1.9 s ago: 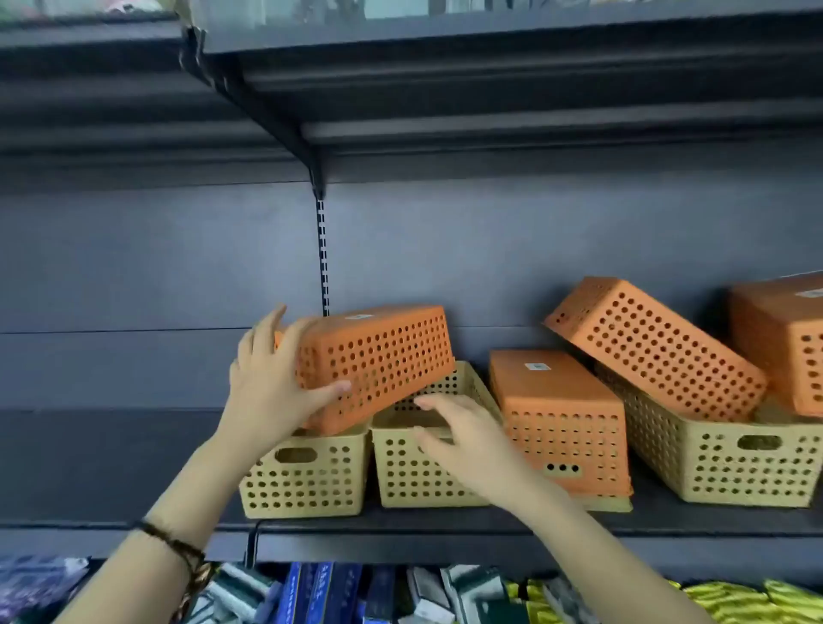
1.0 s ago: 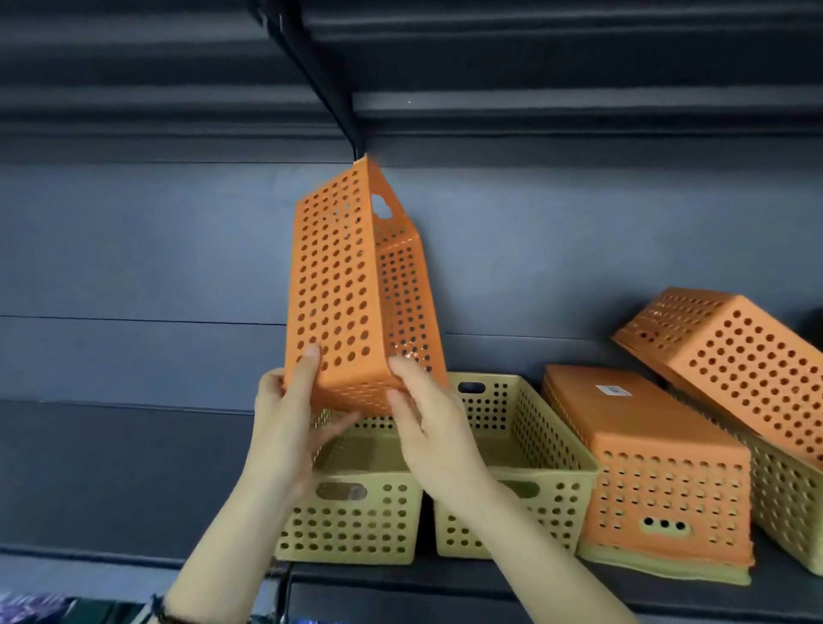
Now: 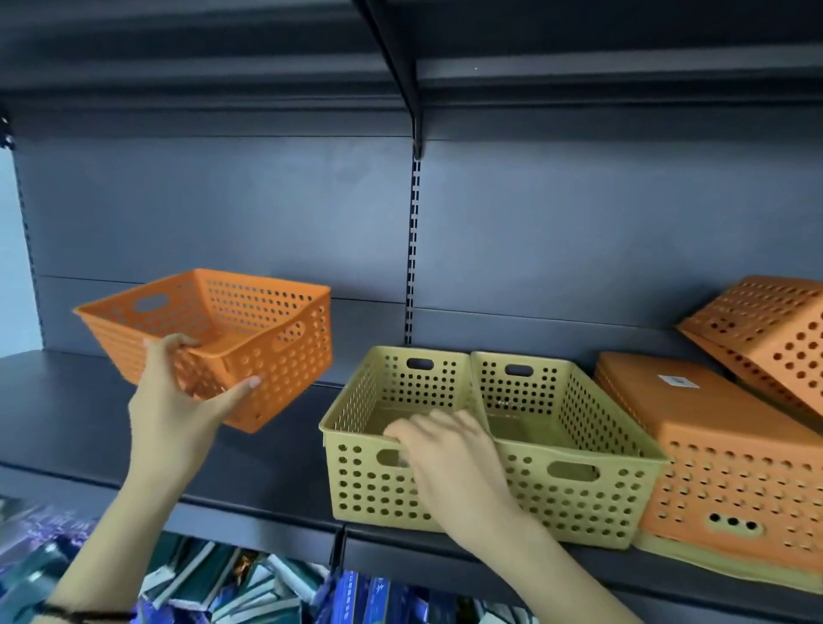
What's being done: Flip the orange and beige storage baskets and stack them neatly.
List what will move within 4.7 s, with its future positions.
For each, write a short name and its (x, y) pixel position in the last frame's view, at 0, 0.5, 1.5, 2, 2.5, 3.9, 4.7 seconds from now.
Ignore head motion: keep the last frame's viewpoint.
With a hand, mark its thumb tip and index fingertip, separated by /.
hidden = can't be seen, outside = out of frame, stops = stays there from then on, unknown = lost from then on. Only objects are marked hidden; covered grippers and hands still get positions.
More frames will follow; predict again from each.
orange perforated basket: (216, 345) (226, 408) (249, 412) (249, 412) (249, 412) (315, 255) (577, 373)
beige perforated basket: (396, 437) (397, 442) (421, 359) (575, 360) (524, 384) (380, 384) (356, 375)
beige perforated basket: (559, 448) (559, 448) (559, 448) (559, 448) (559, 448) (378, 456) (347, 455)
left hand: (259, 379)/(203, 340) (255, 441)/(214, 391) (381, 386)/(366, 384) (531, 357)/(520, 315) (496, 422)/(486, 380) (303, 297)/(262, 296) (525, 395)/(501, 386)
right hand: (410, 482)/(387, 449) (396, 455)/(397, 442) (475, 384)/(494, 327) (670, 344)/(644, 318) (581, 433)/(583, 380) (422, 436)/(428, 375) (621, 399)/(638, 368)

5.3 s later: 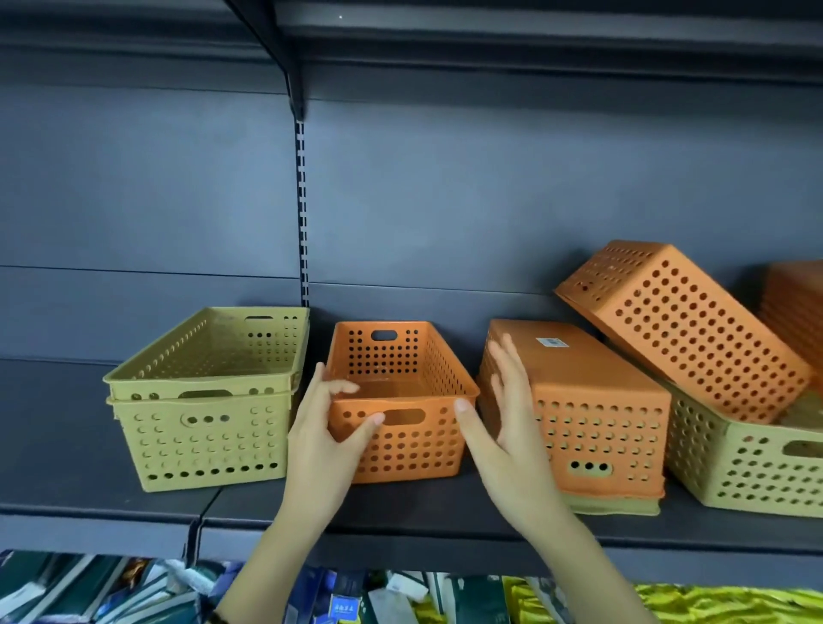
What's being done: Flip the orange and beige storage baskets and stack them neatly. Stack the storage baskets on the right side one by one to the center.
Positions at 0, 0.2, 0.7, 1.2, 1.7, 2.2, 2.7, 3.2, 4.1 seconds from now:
orange perforated basket: (399, 405) (401, 405) (404, 433) stops
orange perforated basket: (682, 329) (682, 329) (667, 308) (631, 148) (492, 256) (420, 332) (401, 355) (404, 377) (404, 377)
orange perforated basket: (795, 309) (795, 309) (795, 309) (795, 309) (795, 309) (795, 309) (795, 309) (795, 309) outside
left hand: (380, 417)/(361, 389) (380, 392)/(344, 355) (399, 381)/(378, 353) (394, 333)/(370, 306) (388, 288)/(383, 264) (348, 315)/(335, 320) (345, 372)/(339, 337) (360, 392)/(345, 359) (731, 333)/(677, 315)
right hand: (451, 397)/(485, 334) (562, 323)/(575, 271) (606, 326)/(640, 258) (657, 181)/(746, 135) (632, 195)/(580, 219) (510, 256)/(447, 276) (463, 303)/(434, 318) (454, 336)/(448, 319) (820, 377)/(816, 319)

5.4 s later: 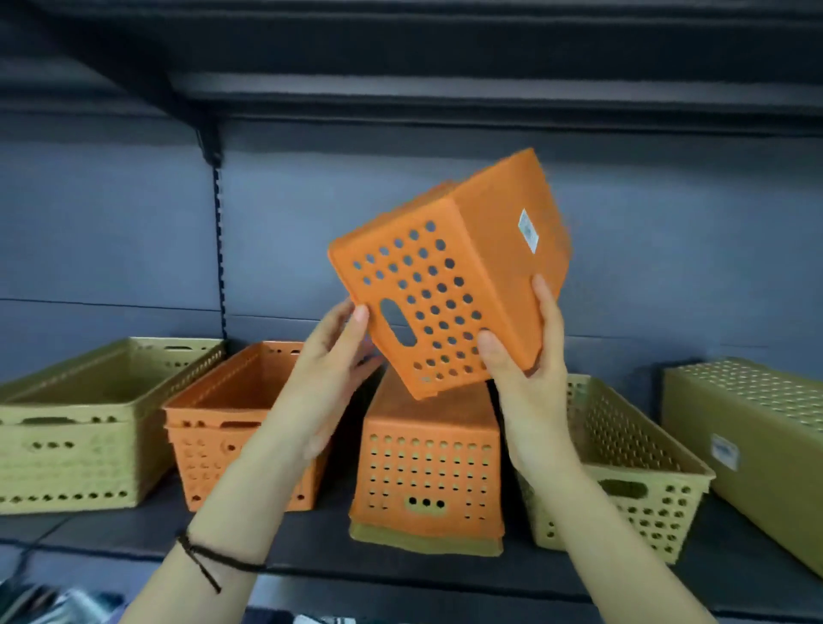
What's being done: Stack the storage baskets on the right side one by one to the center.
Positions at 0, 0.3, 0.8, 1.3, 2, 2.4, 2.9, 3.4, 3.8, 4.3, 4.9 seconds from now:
orange perforated basket: (453, 277) (301, 312) (241, 320) (236, 346) (252, 355) (252, 370) (251, 378) stops
orange perforated basket: (431, 461) (431, 461) (431, 461) (431, 461) (431, 461) (431, 461) (431, 461) (431, 461) (419, 439) (445, 416) (467, 366)
beige perforated basket: (427, 542) (427, 542) (427, 542) (427, 542) (427, 542) (427, 542) (427, 542) (427, 542) (427, 542) (453, 486) (442, 461)
left hand: (365, 308)/(380, 301) (247, 286)/(267, 256) (210, 294)/(206, 248) (182, 338)/(194, 329) (184, 339)/(201, 316) (186, 371)/(193, 340) (203, 405)/(203, 401) (305, 418)/(313, 396) (307, 413)/(312, 392) (399, 480)/(385, 429) (375, 502)/(363, 450)
right hand: (468, 339)/(532, 272) (326, 356)/(388, 293) (272, 362)/(316, 294) (264, 374)/(308, 326) (274, 393)/(311, 347) (279, 402)/(344, 351) (291, 419)/(306, 369) (414, 512)/(418, 403) (426, 501)/(428, 400) (456, 450)/(482, 358) (466, 387)/(505, 310)

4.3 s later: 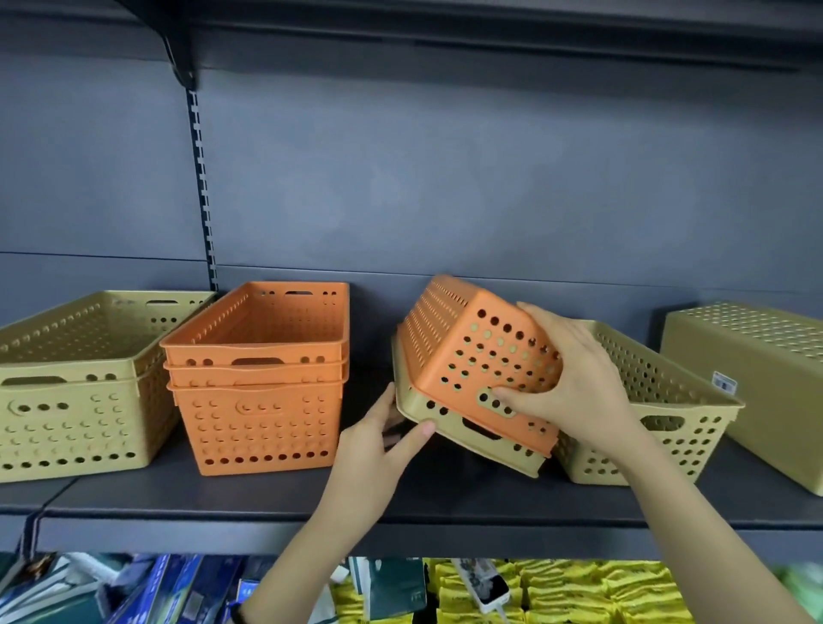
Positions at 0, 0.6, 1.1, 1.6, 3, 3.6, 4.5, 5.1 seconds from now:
orange perforated basket: (478, 360) (502, 309) (544, 262) (521, 280) (237, 276) (248, 307) (408, 307) (408, 307)
beige perforated basket: (87, 341) (87, 341) (87, 341) (87, 341) (87, 341) (87, 341) (120, 340) (44, 152)
beige perforated basket: (72, 428) (72, 428) (72, 428) (72, 428) (72, 428) (72, 428) (125, 427) (79, 285)
beige perforated basket: (465, 431) (462, 408) stops
left hand: (434, 425)/(411, 377) (405, 448)/(386, 399) (463, 369)/(434, 315) (495, 320)/(511, 278) (201, 268)/(171, 213) (200, 329)/(199, 289) (38, 418)/outside outside
right hand: (491, 393)/(516, 300) (500, 330)/(539, 250) (599, 267)/(630, 258) (548, 294)/(614, 258) (281, 308)/(337, 250) (282, 334)/(355, 286) (269, 344)/(308, 292) (244, 290)/(277, 235)

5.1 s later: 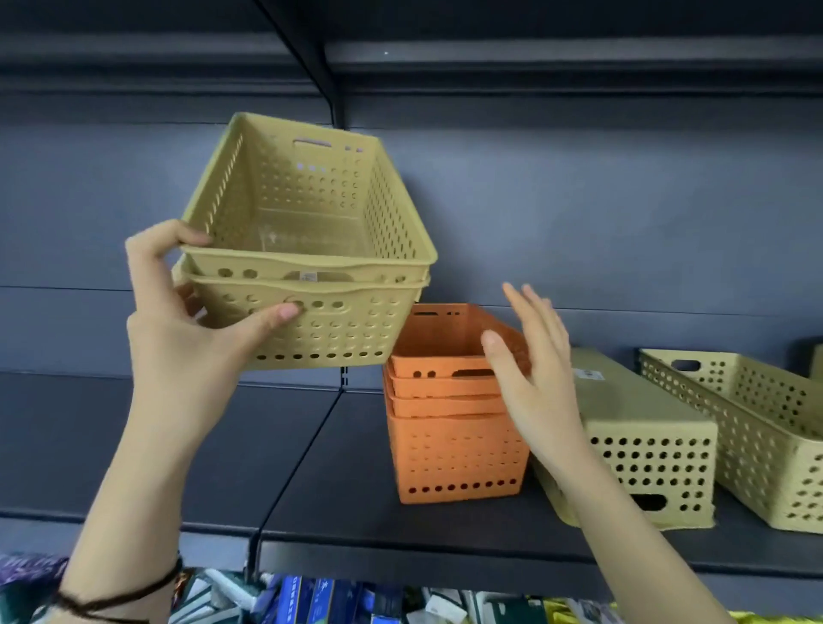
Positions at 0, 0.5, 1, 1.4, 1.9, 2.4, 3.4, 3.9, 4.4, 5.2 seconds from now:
beige perforated basket: (309, 212) (691, 164) outside outside outside stops
beige perforated basket: (315, 324) (637, 283) outside outside outside stops
left hand: (307, 303)/(209, 236) (673, 266)/(628, 170) outside outside outside outside outside outside/(803, 291) (808, 371)/(776, 318) (784, 411)/(765, 388)
right hand: (484, 329)/(501, 278) (717, 285)/(814, 201) outside outside outside outside outside outside outside outside

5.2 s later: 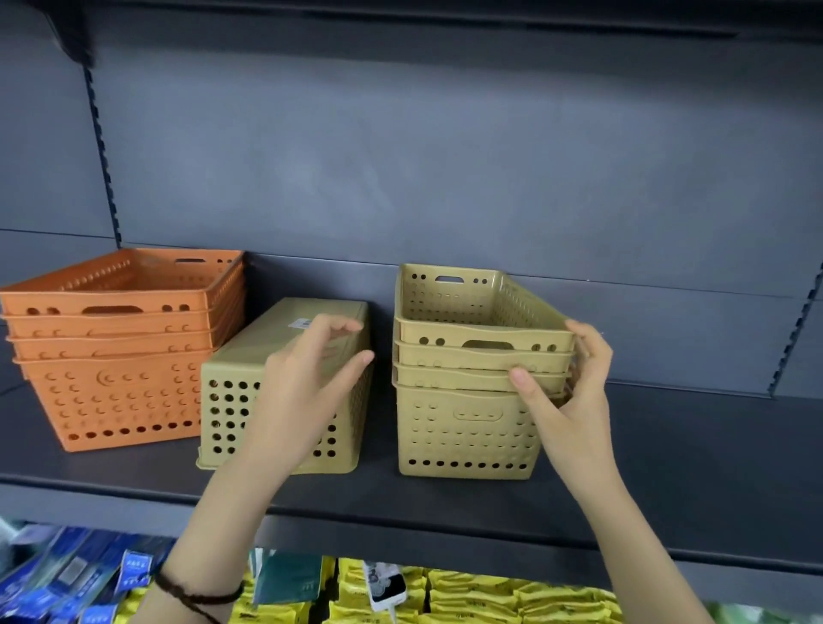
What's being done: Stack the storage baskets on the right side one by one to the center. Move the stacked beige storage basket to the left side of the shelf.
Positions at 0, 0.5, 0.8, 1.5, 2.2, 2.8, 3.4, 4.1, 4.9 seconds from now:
beige perforated basket: (481, 359) (481, 359) (481, 359) (481, 359) (481, 359) (481, 359) (481, 359) (519, 359) (176, 245)
beige perforated basket: (476, 380) (476, 380) (476, 380) (476, 380) (476, 380) (476, 380) (476, 380) (507, 383) (339, 321)
beige perforated basket: (283, 386) (297, 383) (316, 352) (379, 164) (415, 187) (511, 244) (508, 274) (502, 298) (382, 194)
beige perforated basket: (468, 434) (468, 434) (468, 434) (468, 434) (468, 434) (468, 434) (468, 434) (499, 436) (340, 422)
beige perforated basket: (476, 313) (476, 313) (476, 313) (476, 313) (476, 313) (476, 313) (476, 313) (504, 339) (393, 248)
left hand: (373, 358)/(364, 334) (282, 464)/(317, 363) (314, 406)/(298, 309) (400, 241)/(277, 163) (399, 264)/(319, 148) (475, 248)/(415, 164) (468, 292)/(433, 228) (482, 400)/(405, 331) (312, 344)/(255, 256)
right hand: (511, 376)/(566, 320) (499, 398)/(568, 320) (499, 395)/(570, 317) (423, 308)/(451, 234) (507, 261)/(478, 231) (573, 259)/(578, 211) (567, 284)/(583, 236) (558, 386)/(567, 355) (463, 352)/(467, 323)

